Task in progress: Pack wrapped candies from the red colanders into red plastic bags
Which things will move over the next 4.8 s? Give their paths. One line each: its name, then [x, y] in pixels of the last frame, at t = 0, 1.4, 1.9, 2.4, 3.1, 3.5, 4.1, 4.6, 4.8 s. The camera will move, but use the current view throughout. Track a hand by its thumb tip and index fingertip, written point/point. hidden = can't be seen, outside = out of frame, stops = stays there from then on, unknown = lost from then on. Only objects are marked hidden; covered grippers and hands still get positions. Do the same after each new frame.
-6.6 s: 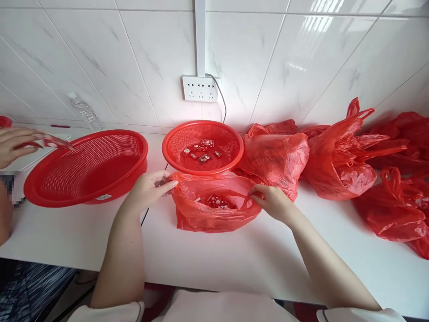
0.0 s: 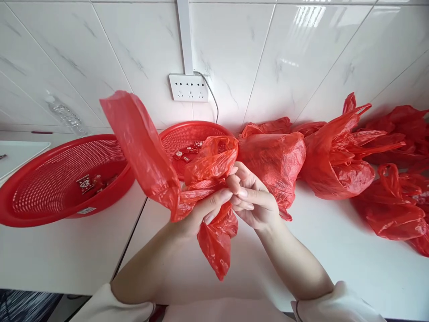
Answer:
red plastic bag with candies: [198, 192] [207, 190] [204, 186] [205, 187] [205, 187] [202, 188] [210, 189] stops
left hand: [230, 188]/[237, 196] [232, 196]/[230, 186] [231, 197]/[226, 189] [233, 195]/[227, 193] [230, 195]/[228, 194] [227, 189]/[227, 183] [236, 205]/[232, 194] [236, 202]/[230, 200] [235, 208]/[229, 202]
right hand: [235, 191]/[243, 183] [229, 188]/[235, 183] [232, 189]/[232, 192] [232, 190]/[233, 196] [231, 191]/[231, 196] [242, 181]/[238, 184] [242, 192]/[247, 183] [236, 195]/[246, 187] [233, 197]/[245, 189]

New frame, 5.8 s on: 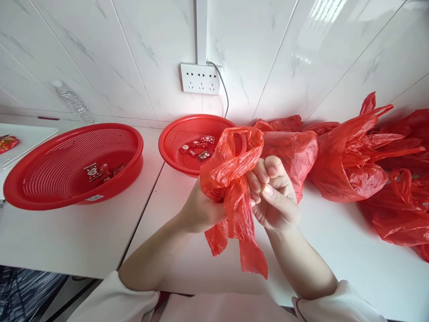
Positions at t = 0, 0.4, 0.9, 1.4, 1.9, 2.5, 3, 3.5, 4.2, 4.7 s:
red plastic bag with candies: [230, 183] [229, 184] [218, 199] [223, 192] [229, 191] [226, 204] [245, 195] [231, 205] [287, 216] hidden
left hand: [259, 211]/[264, 185] [252, 201]/[250, 179] [224, 160]/[229, 178] [224, 161]/[237, 181] [239, 177]/[242, 186] [226, 166]/[227, 160] [228, 179]/[241, 160] [203, 193]/[209, 189] [189, 198]/[191, 199] [187, 197]/[190, 197]
right hand: [262, 188]/[272, 178] [250, 191]/[262, 187] [252, 167]/[247, 159] [259, 164]/[259, 165] [252, 168]/[243, 169] [231, 191]/[220, 184] [252, 166]/[244, 172] [279, 187]/[283, 199] [306, 206]/[285, 187] unknown

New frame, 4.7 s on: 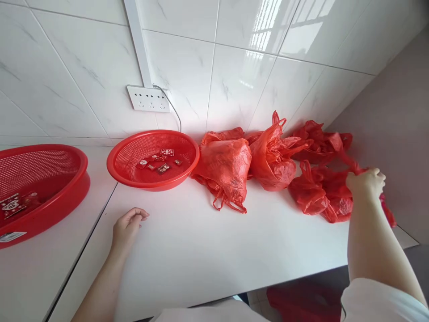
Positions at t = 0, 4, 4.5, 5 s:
red plastic bag: hidden [313, 123] [306, 124] [250, 163]
left hand: [142, 217]/[146, 216] [187, 217]/[192, 220] [188, 217]/[192, 219] [195, 215]/[194, 197]

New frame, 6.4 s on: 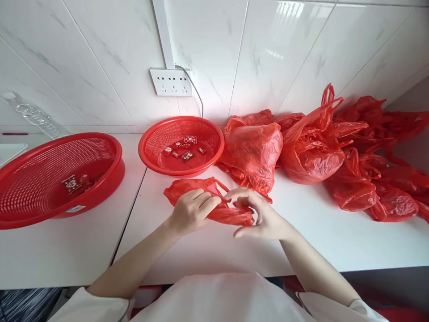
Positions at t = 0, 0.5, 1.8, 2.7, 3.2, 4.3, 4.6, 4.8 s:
red plastic bag: [208, 200] [212, 208] [196, 202] stops
small red colander: [181, 146] [181, 146] [181, 146] [179, 138] [187, 133] [188, 132] [178, 132] [181, 132]
red and white candy packet: [190, 140] [190, 140] [190, 140] [188, 123] [200, 167] [203, 167] [202, 170] [199, 179]
small wrapped candies: [182, 150] [182, 150] [182, 150] [181, 147] [190, 171] [189, 172] [185, 171] [185, 170]
left hand: [213, 203]/[217, 205] [185, 209]/[187, 191] [183, 207]/[186, 191] [173, 183]/[177, 181] [178, 184]/[182, 176] [177, 185]/[182, 175] [175, 181]/[180, 176] [176, 180]/[180, 176]
right hand: [236, 229]/[229, 204] [246, 222]/[240, 212] [216, 215]/[208, 189] [205, 170]/[201, 169] [202, 179]/[201, 164] [206, 169]/[199, 165] [205, 168]/[198, 167] [202, 178]/[196, 175]

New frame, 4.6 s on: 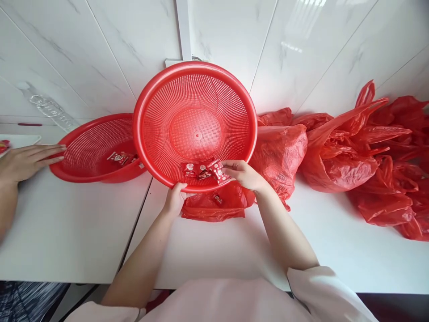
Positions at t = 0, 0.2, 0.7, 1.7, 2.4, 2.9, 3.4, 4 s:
small red colander: [195, 129] [198, 129] [207, 126] [216, 120] [203, 107] [211, 116] [214, 109] [227, 85]
red and white candy packet: [219, 172] [216, 182] [226, 203] [226, 203] [226, 203] [226, 203] hidden hidden
small wrapped candies: [198, 171] [198, 170] [200, 170] [201, 167] [202, 172] [206, 185] [210, 200] hidden
left hand: [189, 181]/[193, 176] [190, 180]/[193, 176] [193, 186]/[195, 173] [195, 183]/[193, 170] [190, 180]/[186, 167] [192, 181]/[193, 173] [186, 180]/[185, 176] [191, 186]/[195, 198]
right hand: [222, 170]/[214, 168] [220, 180]/[212, 176] [212, 184]/[204, 175] [211, 177]/[207, 159] [212, 184]/[206, 175] [214, 193]/[199, 176] [230, 178]/[219, 178] [294, 152]/[317, 123]

